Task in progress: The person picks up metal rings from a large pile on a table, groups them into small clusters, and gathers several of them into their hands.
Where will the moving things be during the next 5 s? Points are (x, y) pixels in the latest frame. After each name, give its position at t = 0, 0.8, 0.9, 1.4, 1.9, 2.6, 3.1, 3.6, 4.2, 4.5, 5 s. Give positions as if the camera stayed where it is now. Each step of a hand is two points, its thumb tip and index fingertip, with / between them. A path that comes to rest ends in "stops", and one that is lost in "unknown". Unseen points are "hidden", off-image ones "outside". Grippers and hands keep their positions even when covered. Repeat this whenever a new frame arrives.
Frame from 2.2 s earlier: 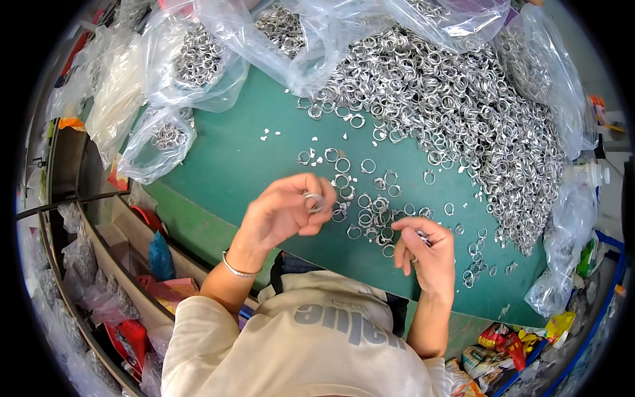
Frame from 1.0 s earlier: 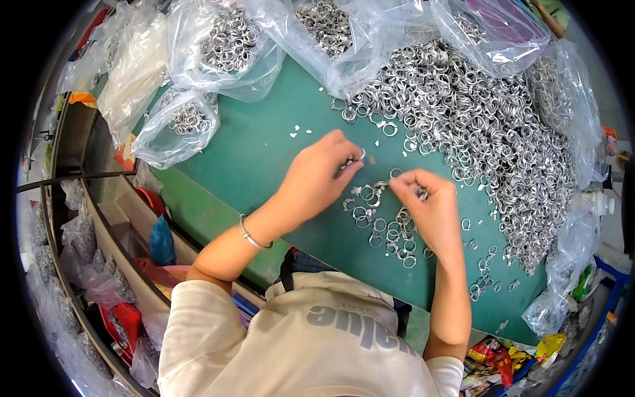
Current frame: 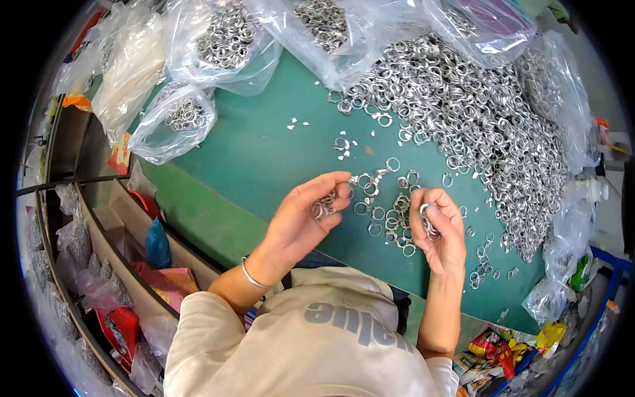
bunch of silver rings: (429, 221) (442, 246) (436, 253) (448, 263) (440, 276) (399, 247) (363, 222) (313, 181) (451, 12) hidden hidden
small cluster of silver rings: (323, 205) hidden hidden hidden (359, 190) stops
left hand: (327, 181)/(347, 176) (386, 202)/(398, 193) (383, 204)/(393, 195) (373, 187)/(392, 180) (383, 255)/(387, 255) (406, 229)/(429, 244) (361, 181)/(383, 200) (307, 151)/(333, 149) outside (461, 14)/(464, 15) outside
right hand: (424, 210)/(424, 198) (454, 223)/(445, 220) (438, 231)/(433, 227) (448, 241)/(443, 234) (454, 249)/(438, 257) (389, 264)/(395, 253) (437, 240)/(432, 236) (432, 235)/(427, 231) (429, 244)/(424, 240) (455, 248)/(452, 241) (482, 73)/(477, 34)

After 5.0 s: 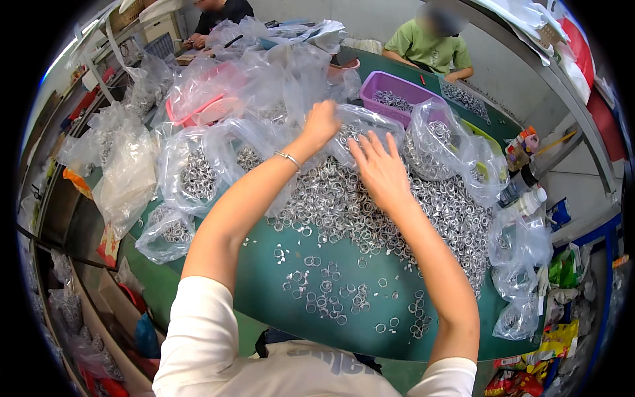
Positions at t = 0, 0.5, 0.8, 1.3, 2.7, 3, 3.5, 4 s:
clear plastic bag of rings: (363, 134) (368, 121) (362, 127) hidden hidden hidden hidden hidden
few silver rings: hidden hidden hidden hidden hidden (390, 314) (394, 321) (399, 327)
left hand: (335, 116)/(333, 101) (352, 109)/(338, 95) (337, 106)/(321, 84) (351, 287)/(364, 277) (385, 323)/(391, 317) (385, 319)/(397, 315) (406, 331)/(416, 323) (396, 325)/(402, 321)
right hand: (372, 173)/(360, 145) (390, 156)/(382, 144) (401, 218)/(402, 204) (392, 292)/(394, 289) (431, 321)/(437, 313) (441, 323)/(440, 317) (437, 336)/(437, 329) (432, 334)/(434, 329)

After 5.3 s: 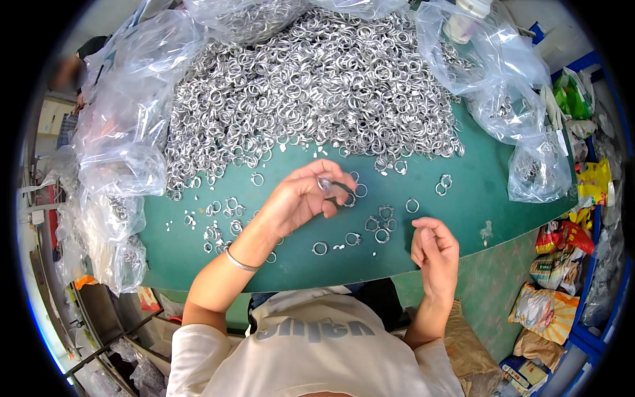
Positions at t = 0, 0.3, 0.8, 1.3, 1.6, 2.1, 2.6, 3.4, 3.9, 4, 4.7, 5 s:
few silver rings: (328, 187) (351, 187) (318, 191) (314, 206) (293, 176) (243, 105) hidden hidden hidden hidden hidden hidden
left hand: (334, 182)/(343, 178) (356, 184)/(349, 176) (313, 170)/(313, 186) (321, 180)/(328, 196) (251, 72)/(262, 81) (237, 82)/(248, 96) outside (262, 247)/(275, 246) (254, 221)/(253, 214) (262, 219)/(264, 210) (281, 228)/(300, 253) (273, 244)/(273, 233)
right hand: (417, 230)/(414, 224) (398, 223)/(399, 214) (373, 205)/(374, 196) (370, 204)/(373, 202) (376, 206)/(378, 205) (366, 202)/(367, 202) (350, 204)/(351, 201) (323, 238)/(321, 225) (311, 223)/(308, 203) (322, 220)/(319, 202) (300, 249)/(296, 238) (303, 228)/(302, 217)

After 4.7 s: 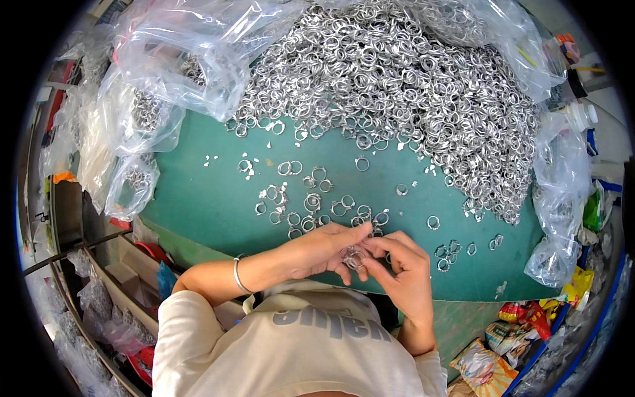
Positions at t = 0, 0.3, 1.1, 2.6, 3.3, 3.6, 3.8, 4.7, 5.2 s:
handful of silver rings: (352, 258) (342, 261) (320, 268) hidden hidden hidden hidden hidden hidden
small bunch of silver rings: hidden hidden hidden hidden (360, 207) (380, 216) (348, 231) (375, 255) (387, 266)
left hand: (369, 225)/(376, 256) (347, 235)/(351, 224) (346, 247)/(359, 258) (313, 204)/(309, 198) (296, 224)/(297, 214) (298, 221)/(299, 216) (296, 221)/(295, 213) (273, 224)/(264, 200) (308, 243)/(308, 230)
right hand: (375, 252)/(379, 241) (382, 231)/(389, 221) (375, 210)/(377, 204) (338, 202)/(334, 190) (347, 204)/(354, 201) (368, 208)/(363, 200) (344, 216)/(334, 211) (374, 213)/(361, 239) (366, 253)/(371, 241)

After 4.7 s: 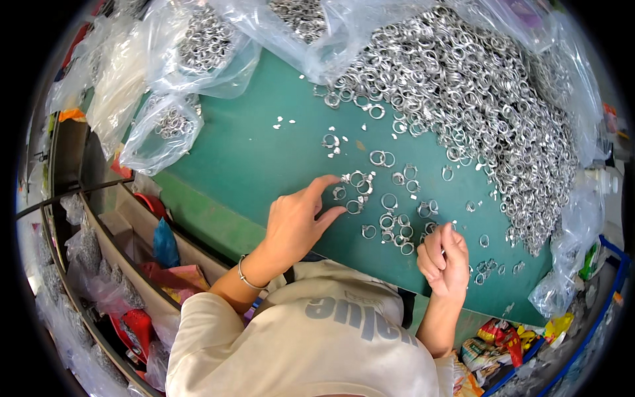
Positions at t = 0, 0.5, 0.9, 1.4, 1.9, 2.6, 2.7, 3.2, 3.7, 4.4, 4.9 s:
handful of silver rings: hidden hidden hidden (380, 245) (353, 244) hidden hidden hidden hidden hidden hidden
small bunch of silver rings: (436, 261) (438, 271) (449, 276) (463, 283) (471, 296) (481, 311) (482, 313) (484, 312) hidden hidden hidden
left hand: (339, 210)/(337, 184) (372, 237)/(377, 224) (386, 246)/(396, 234) (405, 255)/(409, 245) (371, 220)/(389, 226) (410, 236)/(419, 242) (428, 248)/(434, 253) (450, 278)/(457, 271) (460, 276)/(464, 271) (460, 275)/(461, 271) (463, 279)/(467, 272)
right hand: (449, 223)/(434, 245) (420, 256)/(429, 245) (408, 253)/(417, 247) (455, 263)/(451, 259) (438, 245)/(447, 238) (502, 305)/(502, 301) (497, 302)/(495, 294) (481, 296)/(485, 291) (490, 291)/(497, 287) (507, 274)/(516, 271) (495, 281)/(496, 274)

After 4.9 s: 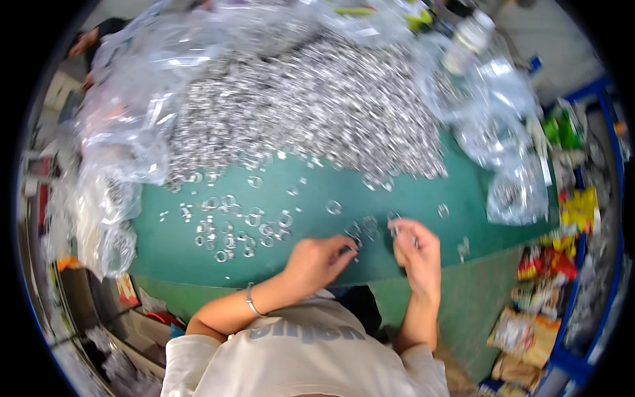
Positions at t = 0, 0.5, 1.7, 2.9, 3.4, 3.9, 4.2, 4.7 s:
handful of silver rings: hidden hidden hidden (240, 201) (234, 218) (228, 232) (226, 239) (223, 239)
small bunch of silver rings: hidden (374, 239) (377, 235) (402, 238) (432, 242) hidden hidden hidden
left hand: (352, 254)/(352, 244) (333, 222)/(342, 227) (194, 70)/(204, 66) (265, 190)/(277, 184) (254, 194)/(264, 190) (241, 197)/(258, 198) (219, 205)/(243, 203) (207, 211)/(222, 205)
right hand: (394, 236)/(391, 227) (347, 239)/(347, 219) (358, 229)/(355, 222) (429, 219)/(417, 214) (450, 233)/(440, 221) (531, 208)/(521, 194) (534, 194)/(529, 187) (476, 191)/(486, 176)

